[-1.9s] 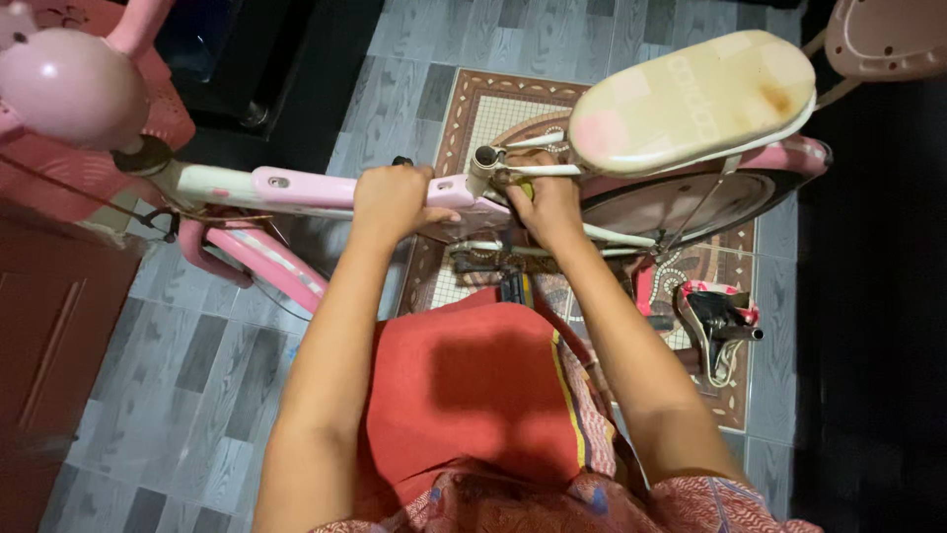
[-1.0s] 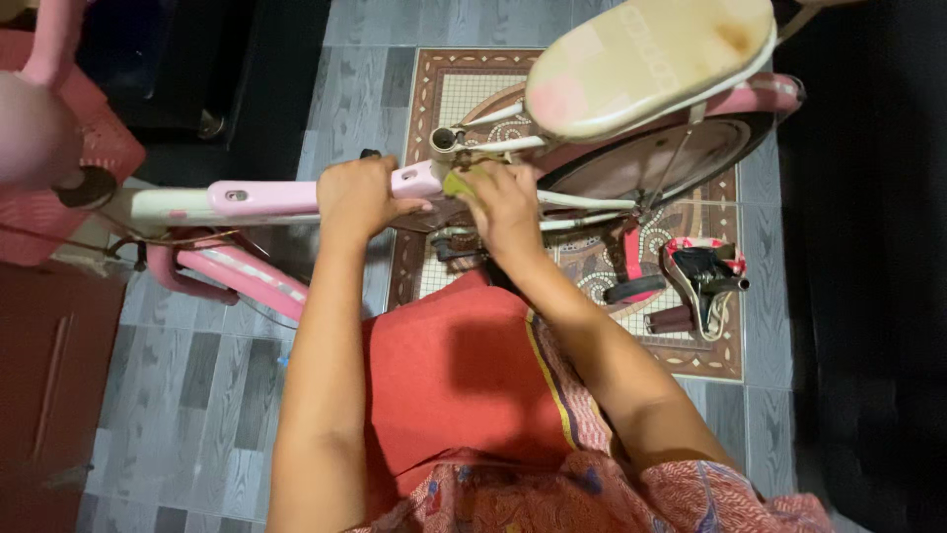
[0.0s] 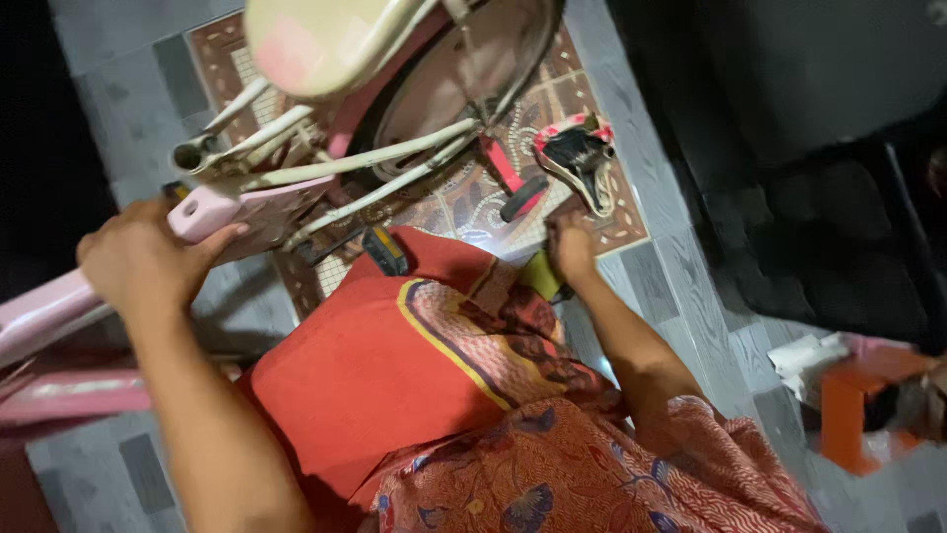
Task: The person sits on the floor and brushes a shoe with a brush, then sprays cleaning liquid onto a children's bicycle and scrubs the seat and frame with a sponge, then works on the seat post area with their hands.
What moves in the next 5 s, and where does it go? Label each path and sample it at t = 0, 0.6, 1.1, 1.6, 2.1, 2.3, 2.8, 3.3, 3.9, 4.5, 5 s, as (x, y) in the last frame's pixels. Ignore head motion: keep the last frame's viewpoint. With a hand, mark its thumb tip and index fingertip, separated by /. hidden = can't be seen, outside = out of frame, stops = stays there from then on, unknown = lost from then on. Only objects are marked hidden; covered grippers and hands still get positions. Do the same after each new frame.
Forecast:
folded maroon sandpaper: (564, 213) (551, 217) (254, 167) (126, 173) (156, 180) hidden hidden hidden hidden hidden (130, 225)
left hand: (242, 237)/(177, 227) (246, 229)/(178, 212) (236, 228)/(169, 213) (232, 228)/(173, 208) (236, 226)/(176, 207) (233, 225)/(173, 210) (235, 228)/(176, 209) (236, 227)/(175, 212) (235, 228)/(176, 206) (239, 231)/(180, 210) (240, 231)/(180, 213)
right hand: (548, 232)/(550, 221) (551, 220)/(555, 196) (340, 161)/(360, 114) (281, 163)/(284, 136) (296, 160)/(273, 141) (311, 158)/(282, 139) (317, 156)/(300, 136) (281, 162)/(278, 144) (328, 153)/(307, 139) (293, 161)/(282, 142) (295, 184)/(276, 154)

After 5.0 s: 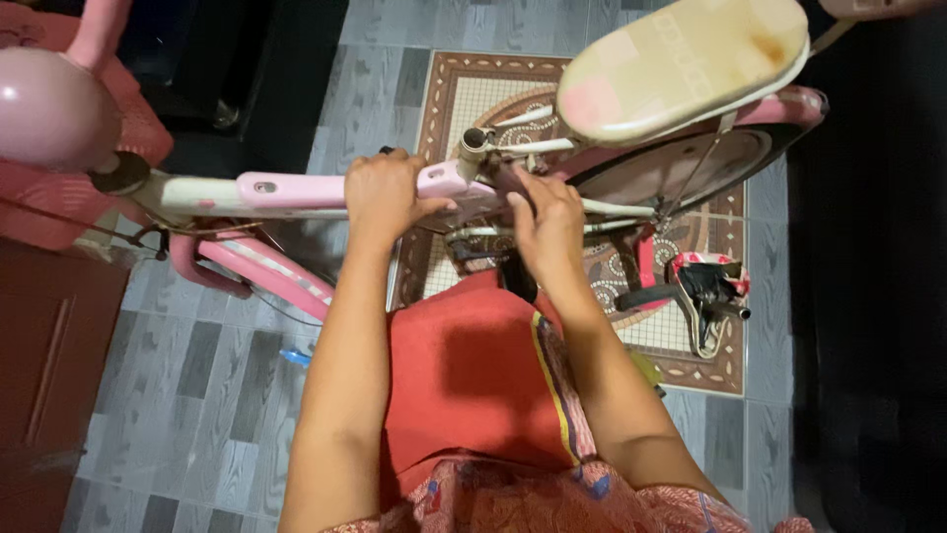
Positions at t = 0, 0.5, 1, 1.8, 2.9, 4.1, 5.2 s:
folded maroon sandpaper: (507, 179) (500, 180) (526, 178) (523, 180) (542, 185) (502, 178) (502, 192)
right hand: (517, 194)/(519, 165) (513, 202)/(514, 173) (513, 201)/(518, 171) (532, 221)/(523, 186) (541, 213)/(533, 187) (519, 214)/(498, 192) (510, 229)/(503, 202)

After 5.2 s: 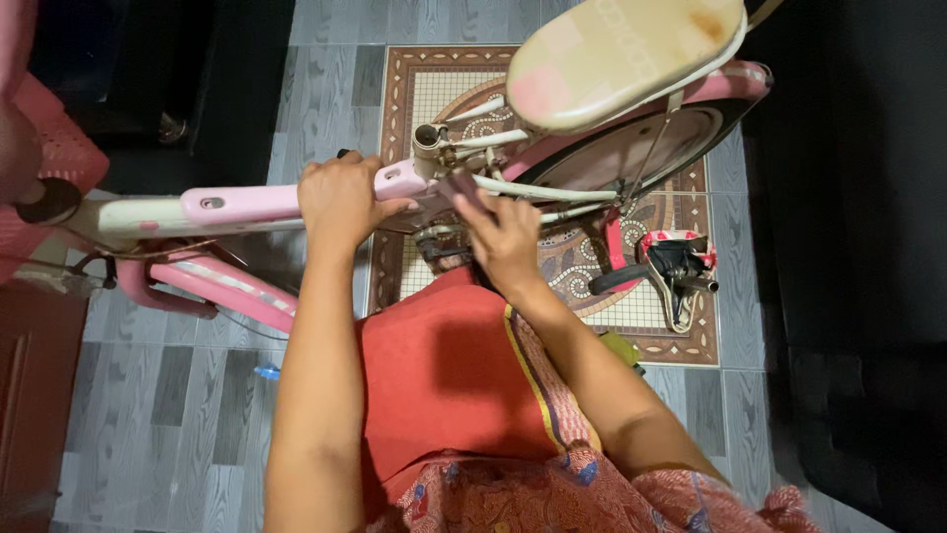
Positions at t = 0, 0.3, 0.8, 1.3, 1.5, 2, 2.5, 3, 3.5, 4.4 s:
folded maroon sandpaper: (462, 191) (549, 193) (506, 185) (505, 175) (505, 176) (498, 182) (463, 181) (465, 180) (463, 182) (486, 173)
right hand: (474, 228)/(463, 202) (547, 220)/(551, 196) (503, 216)/(508, 189) (520, 214)/(482, 181) (521, 220)/(482, 185) (507, 206)/(515, 166) (491, 195)/(472, 180) (493, 203)/(474, 186) (498, 207)/(474, 182) (501, 193)/(499, 163)

